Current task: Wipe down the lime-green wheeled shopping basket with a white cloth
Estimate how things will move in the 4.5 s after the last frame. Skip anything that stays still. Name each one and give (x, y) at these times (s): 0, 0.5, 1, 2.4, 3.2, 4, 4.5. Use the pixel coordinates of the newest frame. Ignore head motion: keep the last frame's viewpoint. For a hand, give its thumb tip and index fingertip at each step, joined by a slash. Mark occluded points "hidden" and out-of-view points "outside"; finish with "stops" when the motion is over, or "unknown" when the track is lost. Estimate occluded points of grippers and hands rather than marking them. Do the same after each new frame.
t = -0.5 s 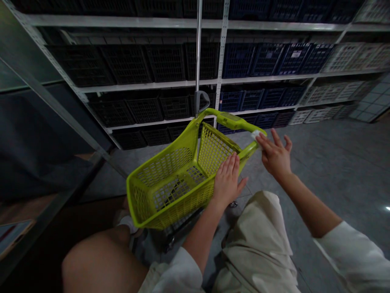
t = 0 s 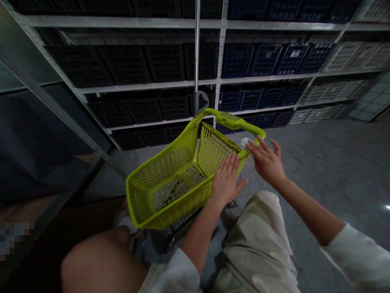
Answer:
white cloth: (246, 142) (236, 151) (240, 149) (253, 140) (253, 135) (254, 135) (239, 149)
left hand: (248, 179)/(238, 156) (245, 177)/(238, 157) (241, 174)/(238, 156) stops
right hand: (257, 155)/(246, 144) (253, 159)/(238, 151) (258, 157)/(242, 149) (258, 158)/(254, 144) (263, 149)/(254, 137) (263, 147)/(252, 138) (253, 159)/(243, 148)

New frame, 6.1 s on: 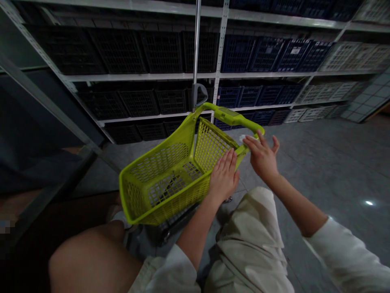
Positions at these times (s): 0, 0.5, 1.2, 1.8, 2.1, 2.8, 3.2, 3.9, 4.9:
lime-green wheeled shopping basket: (183, 168) (184, 169) (184, 169) (184, 169) (186, 169) (191, 154) (195, 143) (210, 147) (198, 147)
white cloth: (243, 139) (234, 148) (255, 130) (237, 146) (253, 132) (231, 161) (185, 158) (177, 161) (219, 157)
left hand: (239, 172)/(236, 153) (239, 172)/(235, 154) (238, 172)/(235, 154) (238, 172)/(235, 153) (238, 171)/(235, 153) (177, 161)/(178, 152) (146, 124)/(139, 106) (140, 76)/(153, 37) (194, 184)/(197, 163)
right hand: (253, 150)/(242, 139) (249, 157)/(236, 146) (262, 142)/(252, 133) (254, 152)/(240, 144) (267, 134)/(252, 131) (237, 164)/(223, 156) (191, 166)/(180, 162) (181, 171)/(169, 159) (223, 168)/(212, 155)

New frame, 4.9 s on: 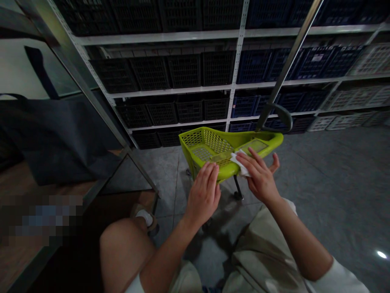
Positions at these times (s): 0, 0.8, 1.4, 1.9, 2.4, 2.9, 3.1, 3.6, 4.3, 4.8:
white cloth: (239, 162) (225, 173) (238, 159) (233, 161) (220, 169) (221, 167) (236, 159) (237, 157) (238, 155) (234, 158)
right hand: (243, 172)/(233, 159) (235, 184)/(222, 168) (245, 172)/(234, 157) (240, 176)/(230, 159) (229, 184)/(220, 165) (233, 185)/(224, 166) (243, 176)/(234, 159) (243, 175)/(233, 156) (245, 173)/(234, 155) (241, 176)/(231, 157)

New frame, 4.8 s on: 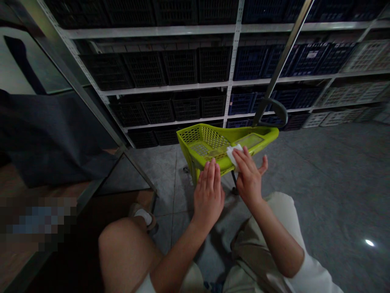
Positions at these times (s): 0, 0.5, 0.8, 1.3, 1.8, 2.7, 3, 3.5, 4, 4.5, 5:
white cloth: (234, 154) (222, 161) (237, 152) (227, 157) (220, 161) (221, 161) (222, 161) (221, 160) (235, 154) (228, 157) (220, 161)
right hand: (242, 171)/(231, 152) (234, 177)/(225, 158) (245, 169)/(236, 150) (237, 175)/(227, 156) (231, 182)/(219, 165) (233, 180)/(221, 162) (234, 177)/(223, 158) (235, 177)/(222, 160) (243, 172)/(234, 152) (239, 177)/(229, 156) (234, 178)/(222, 159)

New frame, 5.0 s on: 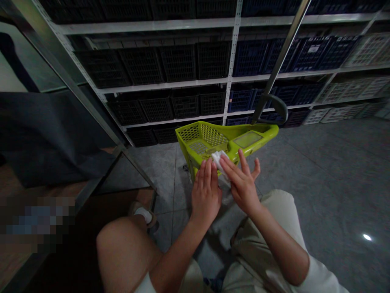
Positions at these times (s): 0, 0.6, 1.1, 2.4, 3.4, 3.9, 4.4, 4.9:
white cloth: (218, 160) (223, 156) (221, 158) (217, 161) (235, 154) (233, 153) (217, 160) (228, 154)
right hand: (233, 176)/(220, 158) (236, 174)/(224, 154) (236, 176)/(223, 156) (231, 175)/(217, 157) (244, 172)/(233, 150) (241, 174)/(230, 151) (229, 178)/(219, 158) (239, 172)/(226, 153)

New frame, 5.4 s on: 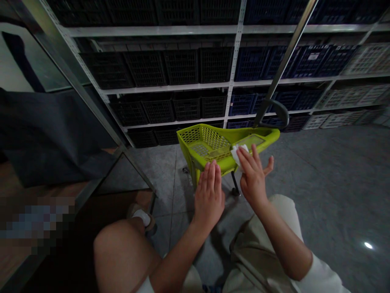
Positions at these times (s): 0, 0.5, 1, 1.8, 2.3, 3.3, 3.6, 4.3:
white cloth: (238, 154) (220, 161) (233, 156) (237, 154) (221, 160) (230, 157) (236, 155) (221, 162)
right hand: (245, 174)/(235, 152) (234, 180)/(223, 159) (243, 176)/(230, 155) (245, 175)/(234, 153) (234, 182)/(222, 159) (238, 178)/(228, 155) (244, 174)/(234, 151) (234, 184)/(221, 164)

